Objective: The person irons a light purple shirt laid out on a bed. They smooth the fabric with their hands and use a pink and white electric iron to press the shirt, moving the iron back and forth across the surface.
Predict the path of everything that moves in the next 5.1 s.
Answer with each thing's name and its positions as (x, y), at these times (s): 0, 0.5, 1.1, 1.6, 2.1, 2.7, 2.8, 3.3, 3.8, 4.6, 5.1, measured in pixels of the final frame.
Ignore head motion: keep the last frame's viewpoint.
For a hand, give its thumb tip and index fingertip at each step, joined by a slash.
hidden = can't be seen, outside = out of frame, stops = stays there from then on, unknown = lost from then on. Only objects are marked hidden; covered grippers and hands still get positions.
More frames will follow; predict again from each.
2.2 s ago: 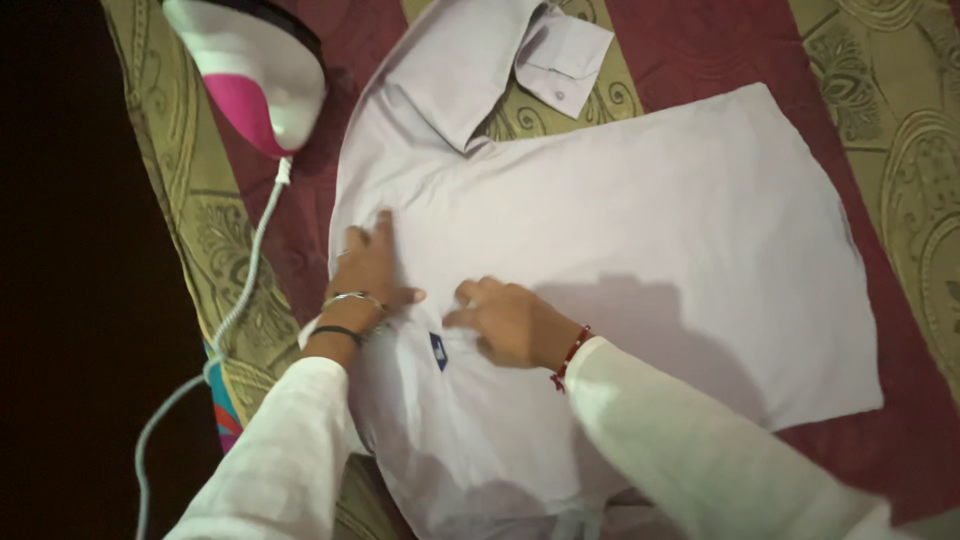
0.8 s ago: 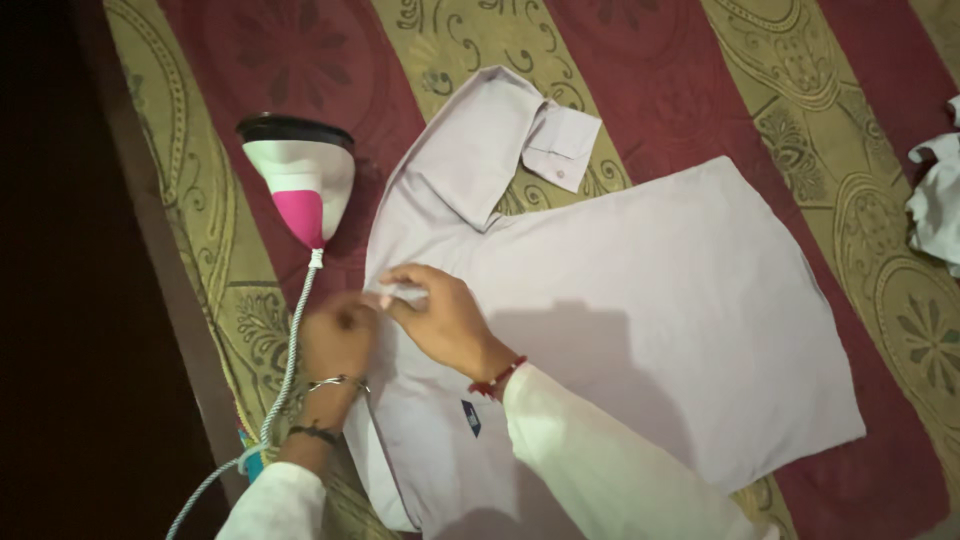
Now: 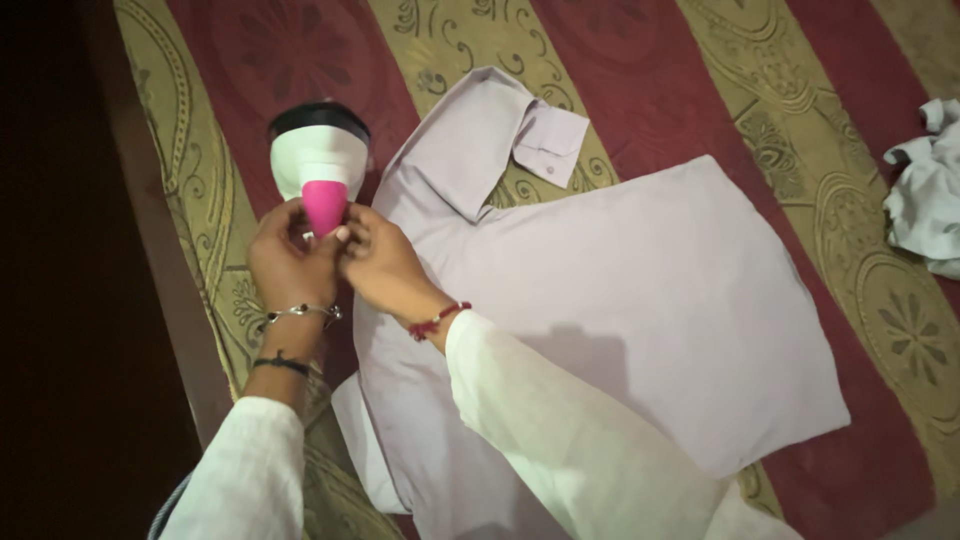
pink and white electric iron: (319, 168) (406, 237) (580, 447) (610, 524) (591, 515) (601, 515) (623, 515) (613, 536) (684, 507) (690, 474) (750, 449)
light purple shirt: (585, 330) (585, 330) (585, 330) (585, 330) (585, 330) (585, 330) (585, 330) (585, 330) (585, 330) (580, 366) (580, 366)
left hand: (345, 231)/(311, 204) (466, 315)/(419, 294) (638, 491)/(585, 453) outside/(554, 525) outside outside outside outside outside outside outside
right hand: (334, 246)/(332, 208) (430, 326)/(421, 296) (624, 479)/(614, 490) (619, 531)/(616, 519) (599, 516)/(605, 508) outside/(599, 510) outside/(625, 510) outside outside/(674, 514) (715, 506)/(687, 471) (783, 481)/(745, 449)

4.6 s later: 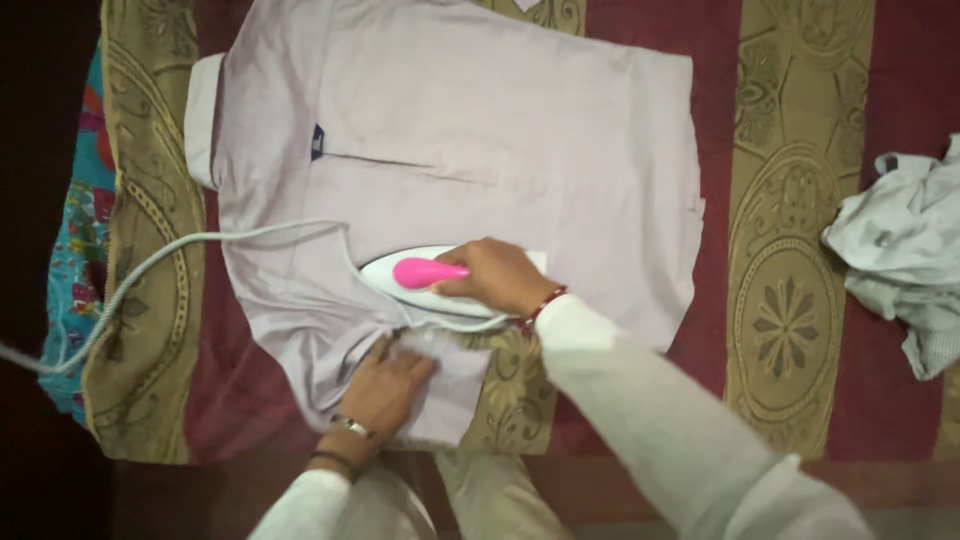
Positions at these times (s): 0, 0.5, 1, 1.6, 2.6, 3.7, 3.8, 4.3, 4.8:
pink and white electric iron: (453, 280) (519, 292) (492, 289) (462, 295) (559, 322) (559, 298) (527, 300) (662, 322) (661, 321)
left hand: (418, 378)/(434, 363) (357, 380)/(368, 356) (347, 377)/(346, 378) (354, 385)/(357, 386) (356, 398)/(358, 396) (429, 358)/(423, 363) (473, 348)/(448, 349) (530, 320)/(515, 328) (519, 313)/(511, 322)
right hand: (439, 290)/(444, 266) (513, 307)/(509, 279) (489, 309)/(483, 279) (460, 316)/(452, 284) (555, 342)/(548, 308) (549, 313)/(548, 287) (515, 317)/(513, 290) (655, 334)/(651, 307) (651, 330)/(649, 303)

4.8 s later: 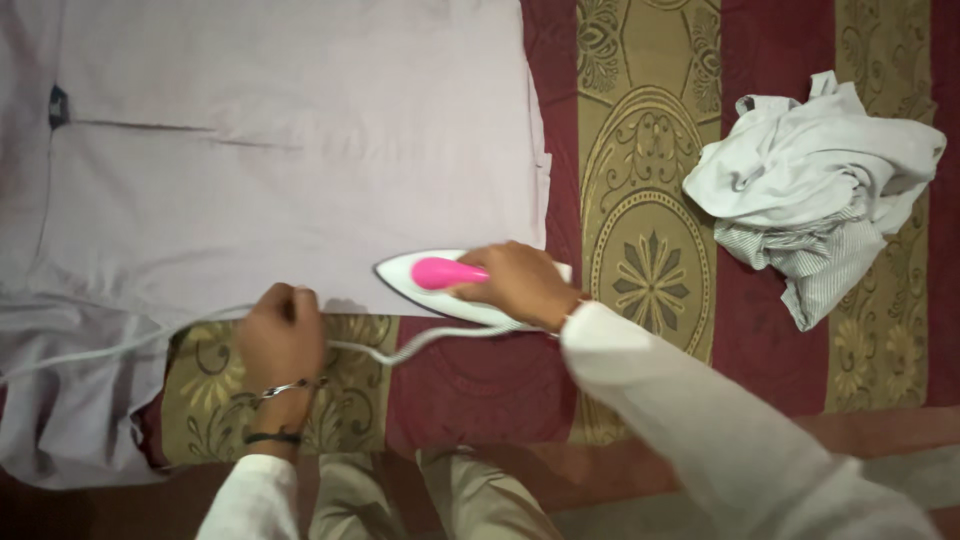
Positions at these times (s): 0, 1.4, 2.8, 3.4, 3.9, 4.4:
pink and white electric iron: (470, 283) (656, 206) (629, 206) (507, 260) (507, 237) (525, 234)
light purple shirt: (225, 147) (275, 171) (221, 166) stops
left hand: (302, 290)/(302, 302) (555, 205)/(540, 189) (501, 216)/(510, 211) (364, 273)/(389, 209) (374, 263)/(388, 190) (370, 271)/(391, 194)
right hand: (453, 294)/(459, 266) (661, 203)/(655, 202) (636, 203)/(627, 196) (510, 248)/(528, 237) (519, 224)/(539, 225) (535, 220)/(550, 226)

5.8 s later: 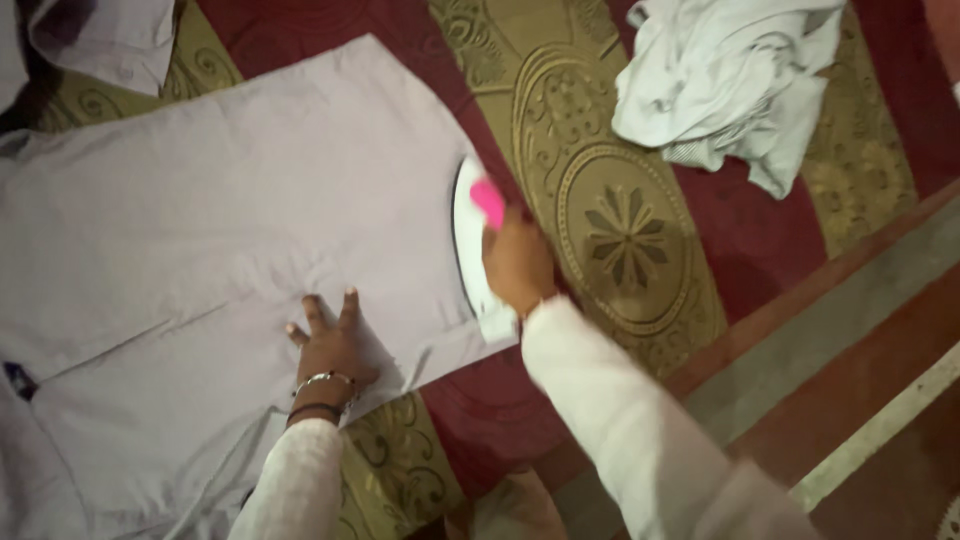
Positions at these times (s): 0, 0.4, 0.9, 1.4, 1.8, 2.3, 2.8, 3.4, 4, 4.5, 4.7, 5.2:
pink and white electric iron: (486, 245) (484, 247) (486, 260) (489, 254) (506, 313) (417, 294) (395, 255) (390, 206) (407, 213) (416, 208) (437, 237) (452, 222)
left hand: (377, 365)/(348, 289) (384, 368)/(346, 293) (388, 368)/(346, 291) (373, 389)/(352, 290) (371, 384)/(349, 293) (340, 337)/(321, 254) (337, 336)/(320, 252) (329, 338)/(314, 254) (334, 340)/(317, 255) (328, 338)/(317, 255) (321, 292)/(327, 259) (362, 267)/(357, 198)
right hand: (488, 228)/(506, 221) (485, 229)/(503, 225) (489, 243)/(507, 235) (487, 233)/(505, 230) (506, 296)/(516, 279) (407, 284)/(428, 258) (388, 244)/(409, 222) (384, 193)/(406, 184) (403, 197)/(419, 183) (414, 193)/(430, 175) (435, 225)/(452, 208) (445, 208)/(463, 192)

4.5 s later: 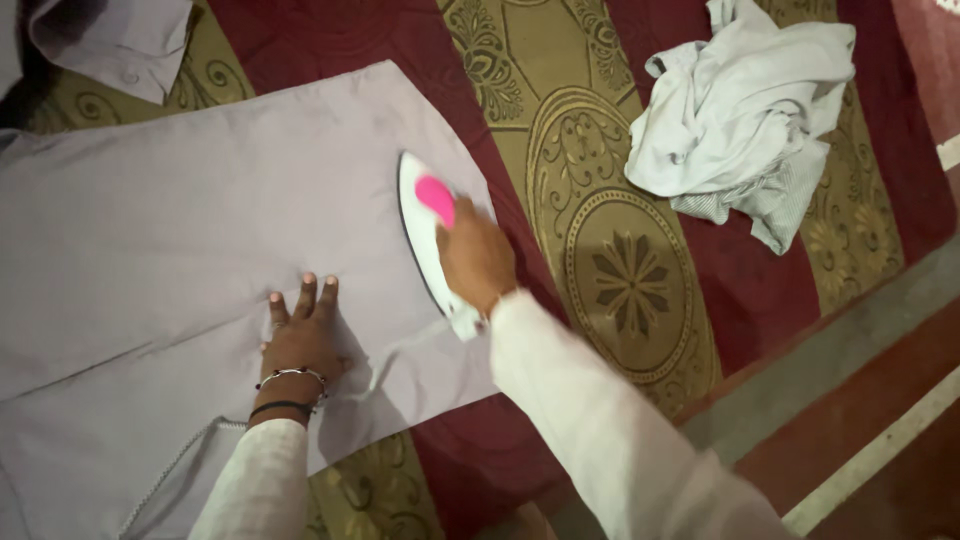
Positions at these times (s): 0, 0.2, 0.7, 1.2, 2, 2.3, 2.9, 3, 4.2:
pink and white electric iron: (441, 240) (460, 270) (476, 255) (475, 223) (452, 212) (443, 224) (378, 151) (393, 190) (391, 134)
left hand: (339, 364)/(333, 279) (335, 316)/(342, 281) (377, 292)/(376, 222) (376, 289)/(376, 218) (348, 276)/(371, 215) (346, 274)/(370, 216) (326, 255)/(318, 172) (325, 257)/(318, 174) (322, 248)/(313, 169)
right hand: (440, 225)/(456, 208) (459, 258)/(476, 241) (471, 242)/(488, 226) (477, 213)/(492, 202) (449, 195)/(465, 180) (442, 213)/(457, 197) (376, 143)/(393, 134) (388, 176)/(407, 166) (389, 119)/(415, 121)

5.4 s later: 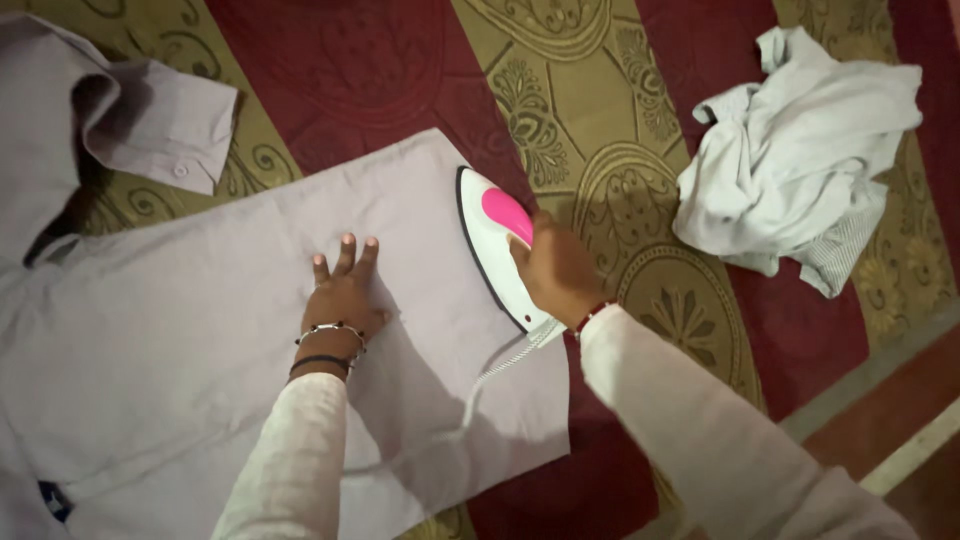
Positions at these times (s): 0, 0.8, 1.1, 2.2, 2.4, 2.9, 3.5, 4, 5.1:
pink and white electric iron: (507, 251) (535, 304) (534, 346) (389, 274) (393, 284) (398, 293) (403, 298) (398, 281) (288, 211)
left hand: (387, 323)/(374, 242) (377, 343)/(364, 280) (375, 411)/(346, 325) (337, 409)/(299, 306) (337, 389)/(282, 293) (322, 360)/(270, 272) (321, 361)/(267, 276) (318, 359)/(271, 280) (212, 323)/(93, 238)
right hand: (510, 241)/(530, 230) (543, 299)/(562, 290) (545, 347)/(553, 340) (386, 264)/(409, 260) (391, 277)/(412, 267) (393, 283)/(415, 275) (401, 289)/(427, 280) (393, 276)/(414, 256) (277, 220)/(285, 189)

